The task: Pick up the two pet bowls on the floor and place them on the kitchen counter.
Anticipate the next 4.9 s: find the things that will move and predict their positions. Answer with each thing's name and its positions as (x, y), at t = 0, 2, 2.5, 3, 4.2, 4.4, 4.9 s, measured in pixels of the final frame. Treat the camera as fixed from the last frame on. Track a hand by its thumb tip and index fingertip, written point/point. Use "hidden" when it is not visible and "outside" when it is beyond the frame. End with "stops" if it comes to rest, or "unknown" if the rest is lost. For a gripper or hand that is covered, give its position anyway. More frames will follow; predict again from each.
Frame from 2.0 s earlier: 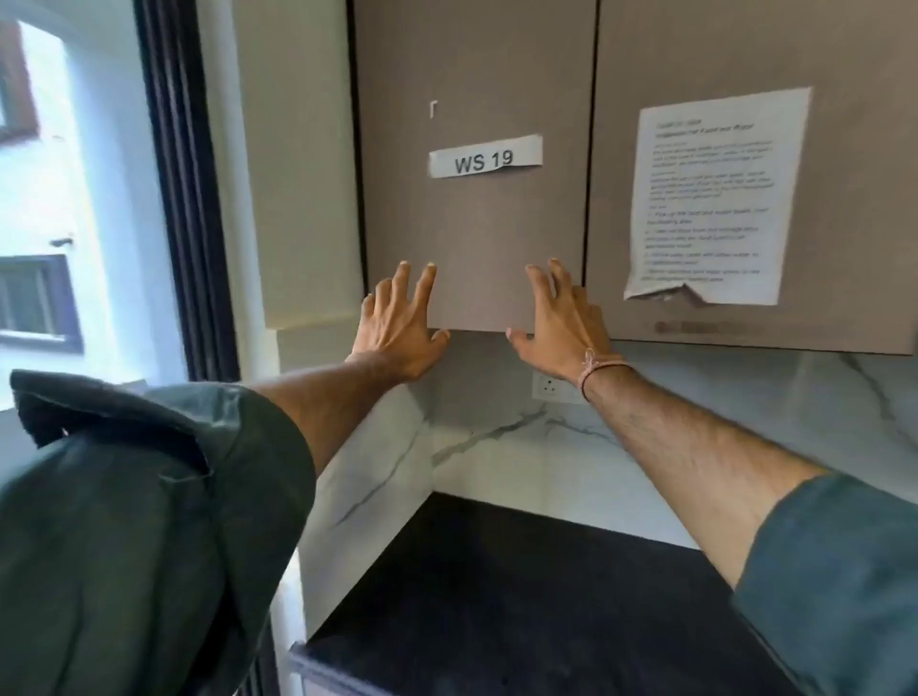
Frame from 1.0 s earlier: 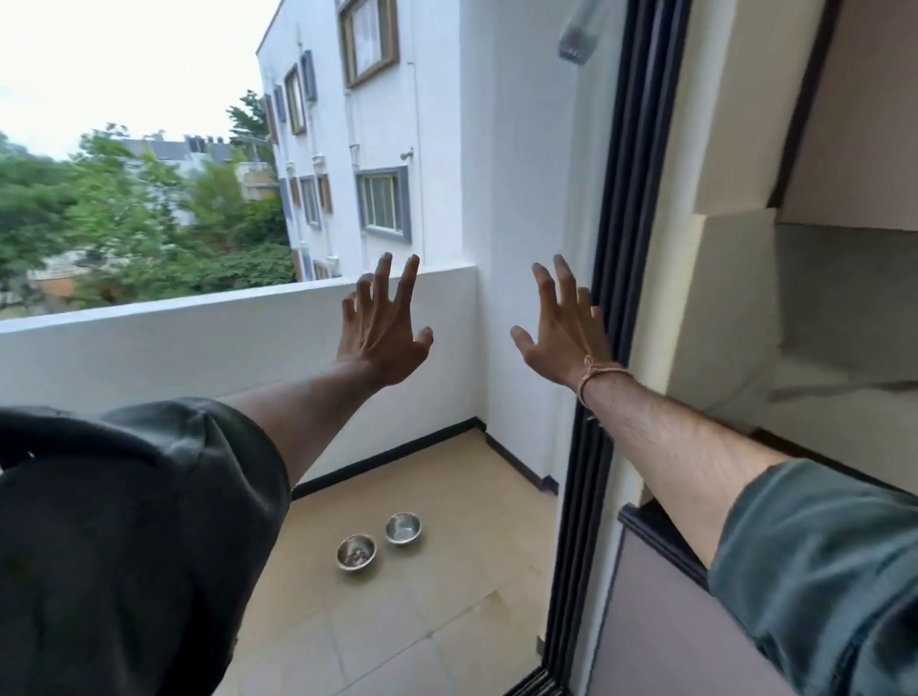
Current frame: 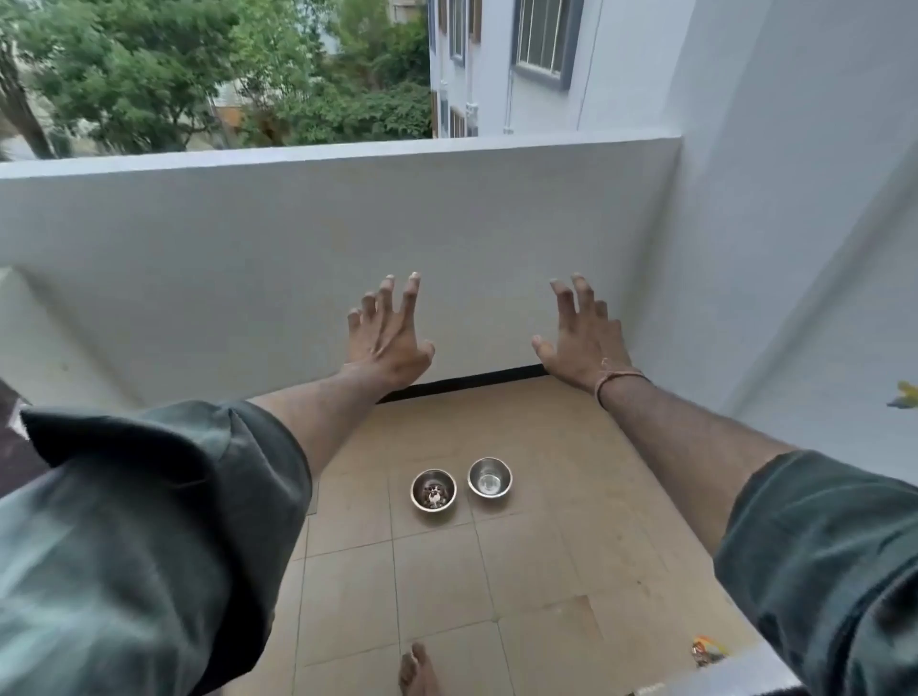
steel bowl with kibble: (433, 491) hidden hidden (446, 388) (500, 194) (511, 181) (587, 187)
steel water bowl: (489, 478) (486, 475) (485, 456) (496, 387) (579, 204) (585, 191) (639, 210)
right hand: (535, 340)/(557, 289) (504, 492)/(506, 485) (502, 475)/(503, 468) (515, 410)/(516, 403) (623, 238)/(620, 228) (636, 229)/(633, 222) (712, 273)/(714, 261)

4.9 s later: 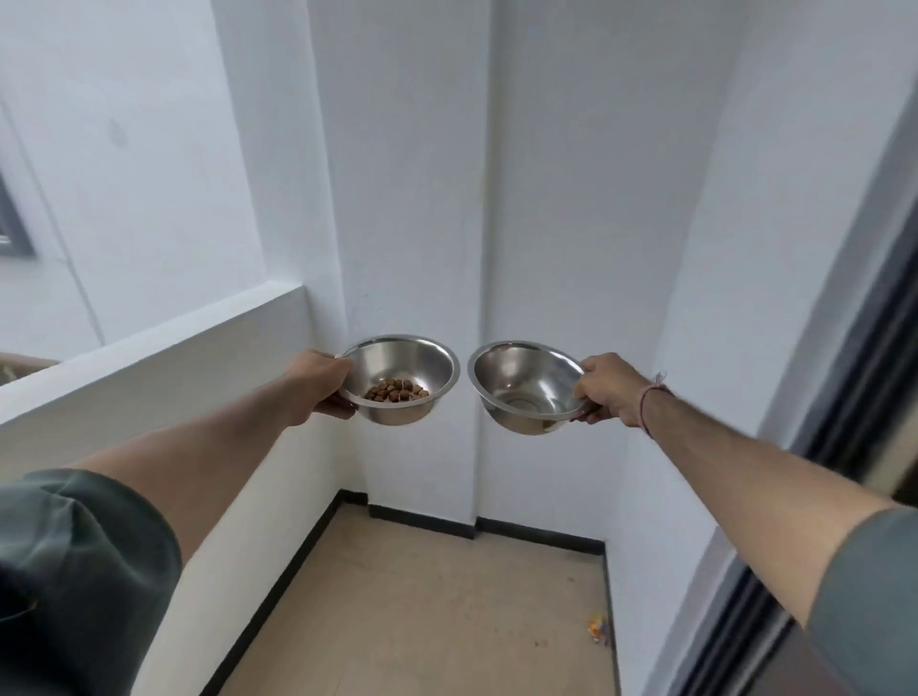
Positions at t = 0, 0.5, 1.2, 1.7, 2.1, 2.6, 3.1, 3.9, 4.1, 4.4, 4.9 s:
steel bowl with kibble: (397, 377) (603, 383) (866, 439) outside outside outside outside outside outside outside outside
steel water bowl: (529, 385) (763, 406) outside outside outside outside outside outside outside outside outside
left hand: (342, 380)/(354, 386) (546, 373)/(552, 382) (797, 405)/(792, 415) outside outside outside outside outside outside outside outside
right hand: (586, 399)/(571, 389) (852, 436)/(827, 424) outside outside outside outside outside outside outside outside outside

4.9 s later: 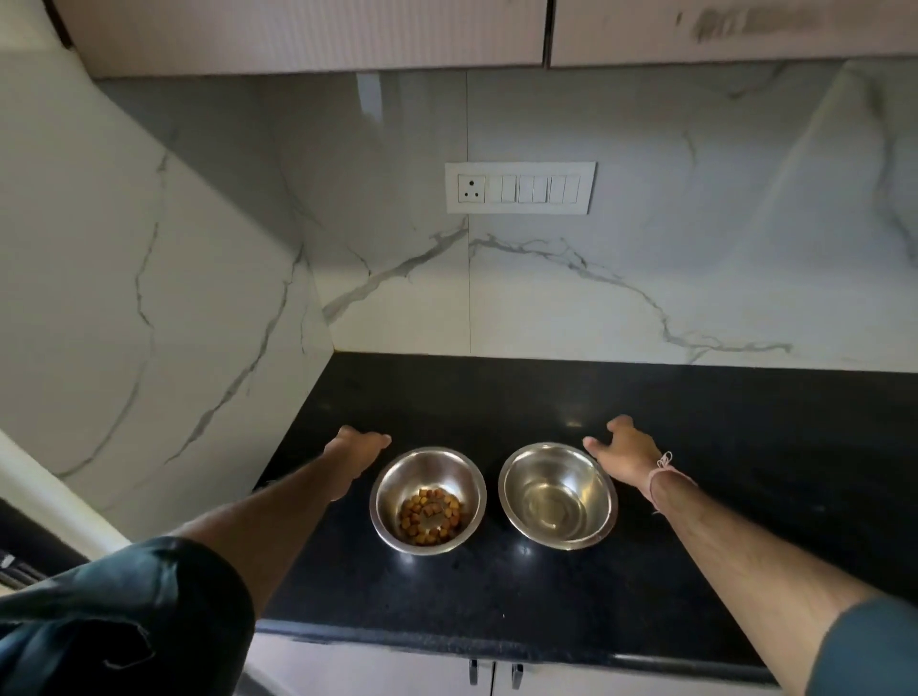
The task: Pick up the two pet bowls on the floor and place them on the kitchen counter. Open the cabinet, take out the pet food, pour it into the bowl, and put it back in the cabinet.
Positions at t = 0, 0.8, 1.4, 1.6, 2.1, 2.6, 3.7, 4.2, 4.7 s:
cabinet door with instruction sheet: (732, 29) outside outside outside outside hidden hidden hidden hidden
cabinet door labelled WS 19: (308, 34) (308, 34) (308, 34) (308, 34) (308, 34) (308, 34) (308, 34) (308, 34) outside
left hand: (389, 436)/(361, 443) (581, 66)/(610, 59) (552, 80)/(603, 50) (576, 56)/(625, 51) (682, 76)/(777, 41) unknown
right hand: (586, 440)/(609, 427) (615, 39)/(619, 13) outside (597, 3)/outside outside unknown

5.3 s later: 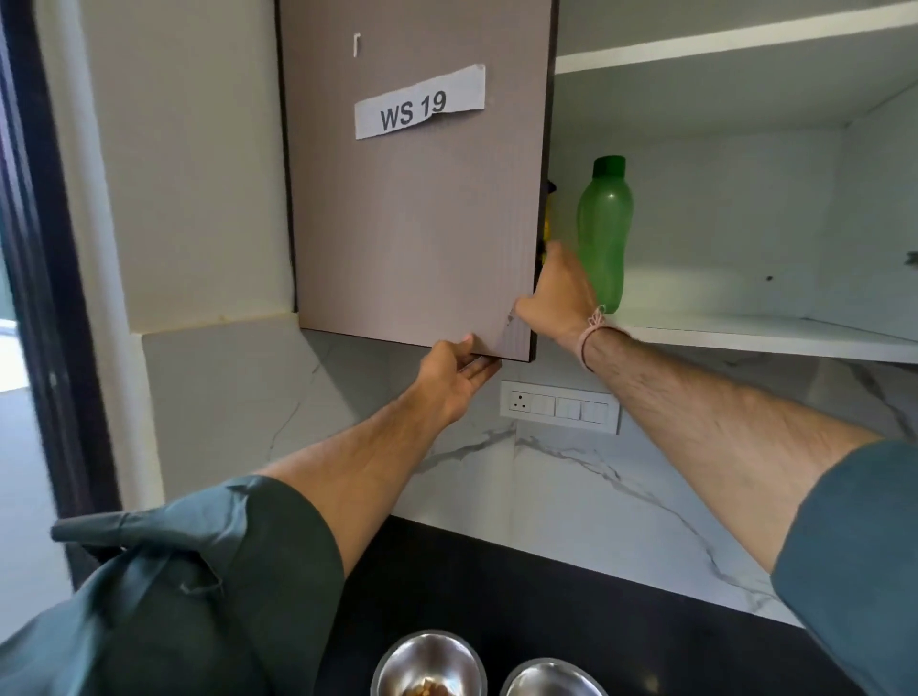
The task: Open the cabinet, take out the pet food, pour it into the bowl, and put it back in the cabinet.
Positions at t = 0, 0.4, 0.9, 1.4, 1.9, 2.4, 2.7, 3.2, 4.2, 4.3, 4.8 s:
cabinet door labelled WS 19: (416, 172) (392, 144) (351, 105) (290, 121) (199, 116) (201, 136) (216, 157) (278, 204) stops
yellow Pedigree pet food bag: (548, 222) (548, 222) (548, 222) (548, 222) (548, 222) (548, 222) (548, 222) (548, 222) (520, 245) (520, 244) (494, 237)
left hand: (475, 347)/(479, 345) (415, 289)/(388, 296) (437, 230)/(380, 190) (256, 221)/(257, 203) outside outside (118, 306)/(130, 204) (301, 285)/(286, 226) (479, 294)/(476, 283) (476, 294)/(474, 283) (445, 296)/(454, 284)
right hand: (521, 302)/(538, 261) (476, 305)/(497, 263) (380, 309)/(410, 268) (229, 400)/(267, 327) (28, 392)/(118, 312) (138, 378)/(197, 321) (308, 351)/(345, 317) (489, 280)/(516, 263) (502, 293)/(522, 280) (500, 294)/(518, 283) (475, 289)/(481, 274)

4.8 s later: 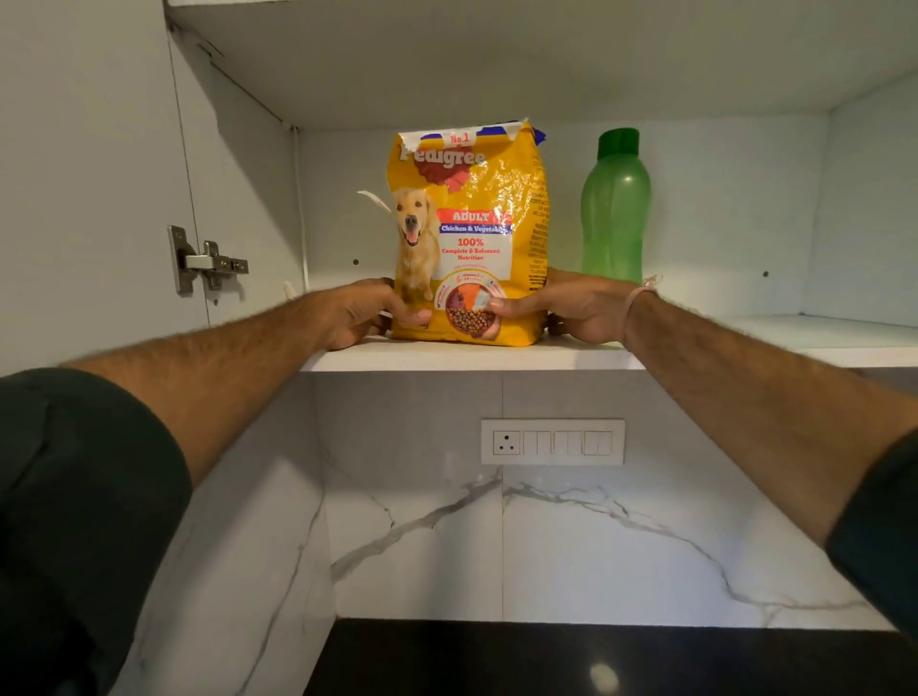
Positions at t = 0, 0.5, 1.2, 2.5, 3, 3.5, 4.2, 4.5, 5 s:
yellow Pedigree pet food bag: (469, 235) (465, 212) (444, 401) hidden outside outside outside outside outside
left hand: (432, 321)/(432, 301) (430, 336)/(406, 303) (364, 526)/(394, 510) unknown
right hand: (489, 309)/(483, 286) (502, 322)/(490, 281) (435, 598)/(500, 482) unknown

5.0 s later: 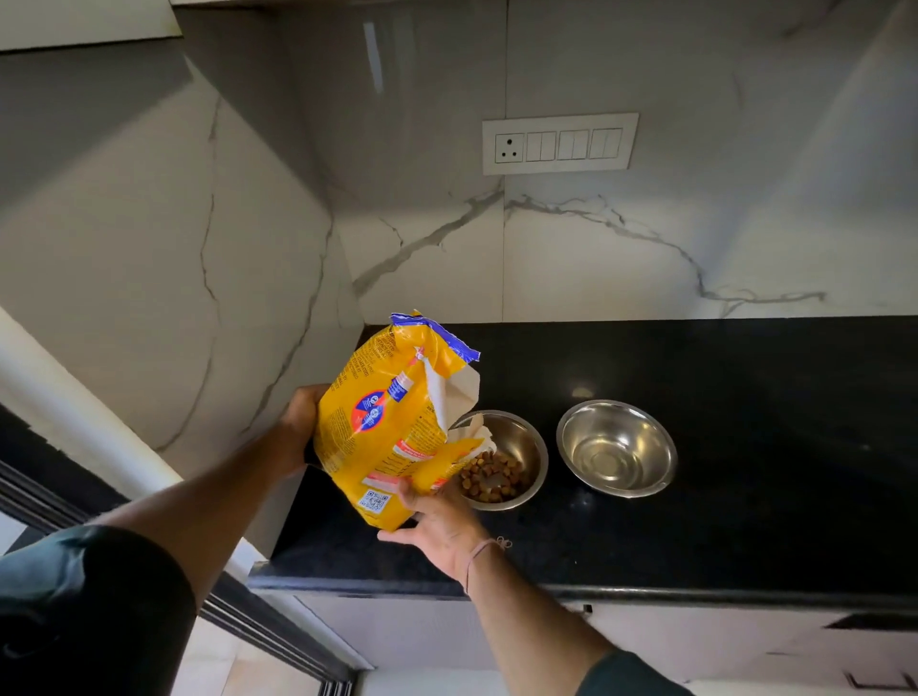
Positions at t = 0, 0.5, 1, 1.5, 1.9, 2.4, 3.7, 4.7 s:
yellow Pedigree pet food bag: (394, 422) (404, 417) (407, 414) (402, 404) (392, 408) (411, 408) (414, 405) (409, 401)
left hand: (330, 391)/(358, 417) (337, 383)/(357, 409) (338, 382)/(360, 408) (336, 387)/(360, 401) (322, 402)/(351, 404) (337, 394)/(354, 402) (328, 388)/(329, 403) (321, 388)/(325, 408)
right hand: (387, 486)/(398, 451) (393, 478)/(398, 448) (396, 476)/(405, 446) (385, 483)/(400, 440) (383, 478)/(405, 432) (390, 472)/(406, 437) (402, 466)/(404, 437) (405, 450)/(406, 434)

